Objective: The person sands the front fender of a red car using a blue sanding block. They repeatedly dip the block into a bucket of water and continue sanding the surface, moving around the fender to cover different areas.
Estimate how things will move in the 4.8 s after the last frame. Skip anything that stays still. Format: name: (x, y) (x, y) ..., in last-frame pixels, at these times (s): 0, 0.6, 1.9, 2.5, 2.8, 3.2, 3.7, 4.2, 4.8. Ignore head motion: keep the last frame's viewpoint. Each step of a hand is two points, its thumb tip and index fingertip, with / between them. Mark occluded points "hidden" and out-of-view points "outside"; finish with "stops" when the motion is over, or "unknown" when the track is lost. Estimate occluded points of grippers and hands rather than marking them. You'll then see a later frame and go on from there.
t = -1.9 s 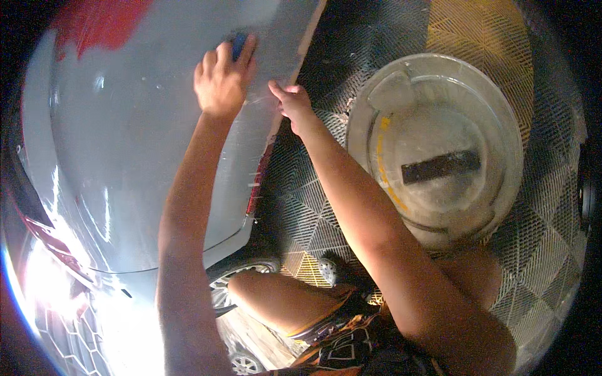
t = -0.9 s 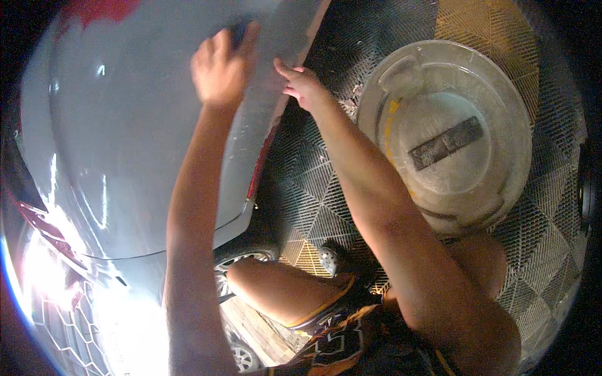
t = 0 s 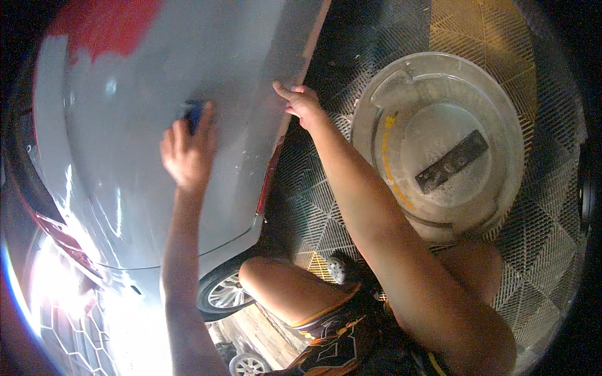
blue sanding block: (195, 117) (282, 104) (253, 25) (228, 82) (217, 113) (211, 126) (232, 105) (220, 115) (106, 92)
left hand: (208, 124)/(209, 103) (288, 122)/(259, 94) (247, 57)/(257, 31) (220, 43)/(222, 19) (203, 125)/(220, 101) (199, 134)/(211, 116) (222, 112)/(230, 97) (212, 127)/(229, 108) (129, 97)/(119, 79)
right hand: (271, 84)/(280, 91) (278, 94)/(273, 93) (330, 71)/(321, 68) (328, 74)/(320, 73) (331, 74)/(322, 72) (331, 72)/(323, 72) (330, 78)/(323, 76) (335, 78)/(328, 77) (339, 78)/(334, 77)

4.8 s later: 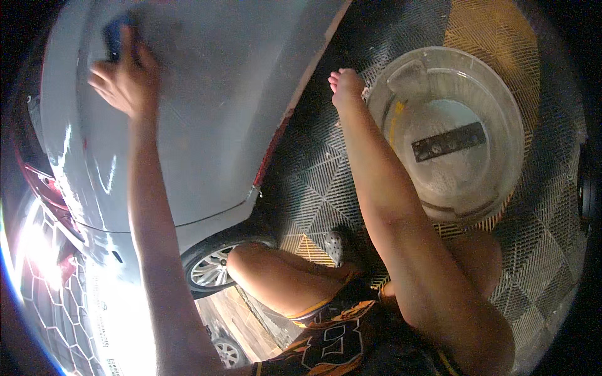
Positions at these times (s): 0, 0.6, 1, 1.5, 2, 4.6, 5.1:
blue sanding block: (118, 39) (272, 98) (293, 88) (380, 85) (454, 145) outside outside
translucent plastic water bucket: (444, 135) (444, 135) (444, 135) (444, 135) (435, 131) (464, 46) (464, 46)
left hand: (139, 50)/(134, 28) (280, 114)/(260, 86) (284, 112)/(271, 89) (355, 137)/(321, 95) (398, 151)/(401, 139) (61, 55)/(49, 55) unknown
right hand: (343, 70)/(337, 68) (275, 89)/(272, 94) (293, 75)/(289, 74) (370, 79)/(369, 80) (443, 125)/(459, 116) outside outside

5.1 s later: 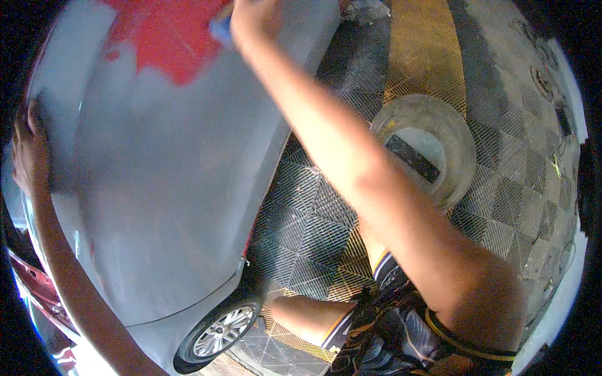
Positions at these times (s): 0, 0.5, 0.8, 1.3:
blue sanding block: (229, 23) (227, 19) (200, 90) (207, 116)
right hand: (232, 7)/(268, 2) (218, 19)/(261, 8) (194, 56)/(239, 39) (196, 91)/(238, 72)

